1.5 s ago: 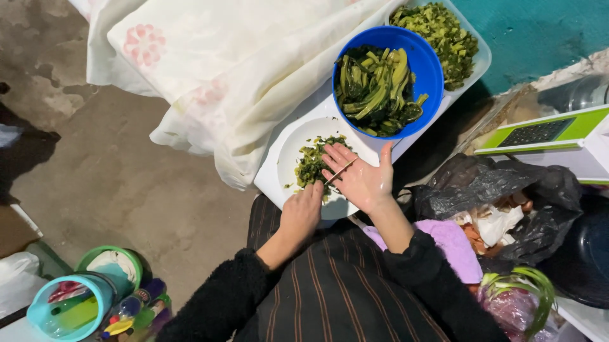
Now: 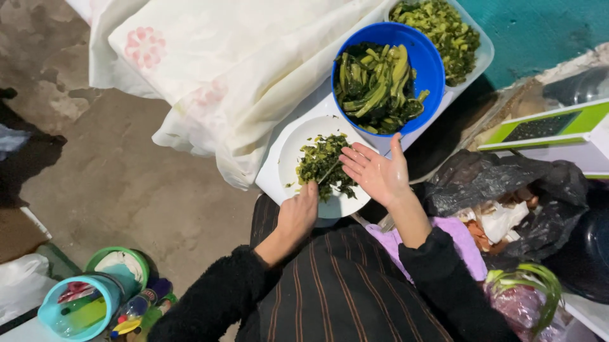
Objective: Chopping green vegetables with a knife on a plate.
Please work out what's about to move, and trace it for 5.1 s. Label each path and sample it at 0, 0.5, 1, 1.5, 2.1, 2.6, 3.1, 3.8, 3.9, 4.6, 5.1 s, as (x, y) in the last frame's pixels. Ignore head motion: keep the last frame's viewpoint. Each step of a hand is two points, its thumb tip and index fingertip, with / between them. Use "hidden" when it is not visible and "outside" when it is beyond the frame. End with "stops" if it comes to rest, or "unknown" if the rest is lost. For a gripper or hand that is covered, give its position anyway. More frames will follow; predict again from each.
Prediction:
blue-handled knife: (317, 184) (311, 179) (320, 186) (326, 184) (333, 184) (333, 171) (366, 172) (383, 148) (387, 147) (391, 158) (407, 160)
pile of chopped greens: (324, 165) (328, 165) (330, 164) (327, 163) (327, 163) (327, 163) (327, 163) (332, 161) (333, 162) (338, 162) (339, 163)
left hand: (312, 197)/(310, 189) (307, 188)/(307, 177) (316, 195)/(316, 182) (323, 187)/(323, 174) (329, 192)/(328, 185) (323, 176)/(334, 173) (333, 205)/(344, 175) (320, 209)/(334, 185) (319, 210)/(334, 186) (328, 207)/(342, 189) (328, 202)/(348, 181)
right hand: (402, 133)/(352, 145) (367, 148)/(352, 142) (356, 154)/(356, 142) (383, 147)/(381, 164) (401, 132)/(384, 158) (330, 168)/(331, 162) (350, 169)/(342, 153) (363, 166)/(353, 157) (367, 161)/(358, 153) (367, 172)/(361, 165) (378, 162)/(375, 156)

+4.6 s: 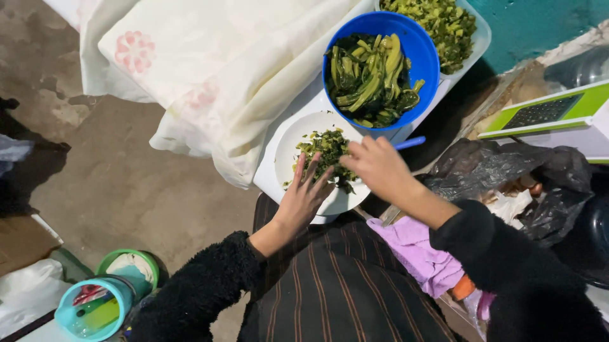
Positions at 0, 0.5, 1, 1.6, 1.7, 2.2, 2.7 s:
blue-handled knife: (381, 150) (397, 151) (382, 175) (381, 111) (385, 98) (374, 65) (368, 81)
left hand: (319, 204)/(333, 185) (318, 199)/(337, 176) (297, 181)/(293, 158) (303, 180)/(296, 156) (306, 180)/(300, 155) (330, 174)/(327, 149) (301, 184)/(292, 150)
right hand: (356, 166)/(348, 159) (366, 156)/(363, 150) (359, 160)/(358, 156) (367, 103)/(363, 79) (365, 84)/(359, 63) (364, 89)/(365, 82) (441, 52)/(439, 61)

